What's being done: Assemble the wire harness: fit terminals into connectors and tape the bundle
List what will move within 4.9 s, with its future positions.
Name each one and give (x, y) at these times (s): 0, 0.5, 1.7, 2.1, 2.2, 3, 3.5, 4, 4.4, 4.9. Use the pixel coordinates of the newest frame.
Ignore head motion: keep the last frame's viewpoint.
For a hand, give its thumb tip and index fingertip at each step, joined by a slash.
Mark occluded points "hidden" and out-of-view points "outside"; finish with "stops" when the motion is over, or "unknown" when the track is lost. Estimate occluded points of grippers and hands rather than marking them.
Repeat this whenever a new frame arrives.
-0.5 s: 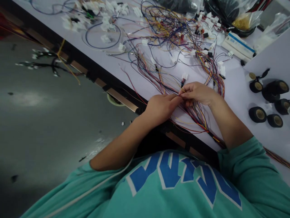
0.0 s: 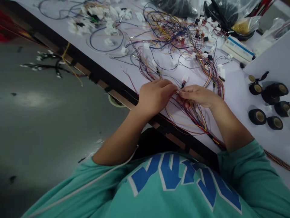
left hand: (174, 90)/(175, 90) (175, 104)/(174, 101) (162, 97)/(166, 98) (158, 90)/(161, 90) (159, 89)/(161, 88) (170, 122)/(171, 120) (171, 121)/(171, 120) (172, 120)/(172, 120) (174, 120)/(176, 121) (172, 117)/(176, 119)
right hand: (176, 96)/(180, 100) (184, 82)/(185, 85) (183, 90)/(185, 89) (183, 87)/(185, 89) (184, 85)/(184, 89) stops

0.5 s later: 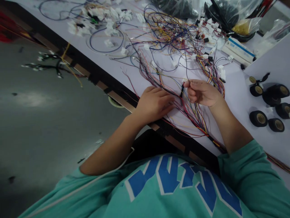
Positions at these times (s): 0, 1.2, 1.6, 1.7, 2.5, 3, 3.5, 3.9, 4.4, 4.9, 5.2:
left hand: (175, 106)/(174, 102) (162, 99)/(166, 100) (158, 91)/(161, 91) (159, 90)/(161, 90) (169, 124)/(170, 122) (171, 123)/(171, 122) (172, 122)/(172, 122) (173, 123)/(175, 123) (172, 120)/(176, 121) (172, 116)/(176, 116) (182, 133)/(181, 127)
right hand: (184, 84)/(185, 87) (183, 91)/(185, 91) (184, 88)/(185, 91) (185, 87)/(184, 90) (184, 86)/(185, 89) (185, 86)/(185, 90) (182, 87)/(185, 90) (184, 87)/(186, 90) (183, 86)/(185, 90) (182, 93)/(183, 95) (182, 95)/(182, 96)

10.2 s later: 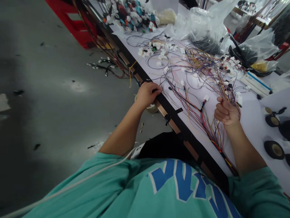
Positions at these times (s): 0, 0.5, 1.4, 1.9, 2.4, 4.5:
multicolored wire harness with white connectors: (203, 118) (203, 119) (201, 120) (197, 123) (197, 127) (190, 129)
left hand: (160, 91)/(161, 93) (157, 91)/(159, 92) (185, 118)/(188, 114) (182, 100)/(182, 109) (178, 108)/(172, 116) unknown
right hand: (224, 104)/(220, 101) (222, 103)/(219, 102) (207, 105)/(207, 107) (194, 123)/(193, 124) (208, 143)/(203, 132) (251, 204)/(248, 206)

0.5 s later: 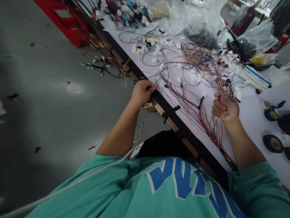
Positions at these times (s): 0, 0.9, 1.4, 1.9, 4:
multicolored wire harness with white connectors: (201, 116) (199, 117) (195, 120) (195, 124) (189, 126)
left hand: (153, 89)/(156, 90) (183, 115)/(186, 112) (179, 97)/(179, 106) (175, 105)/(169, 114) unknown
right hand: (220, 99)/(217, 98) (204, 101)/(204, 104) (192, 120)/(191, 121) (207, 140)/(202, 129) (250, 197)/(247, 199)

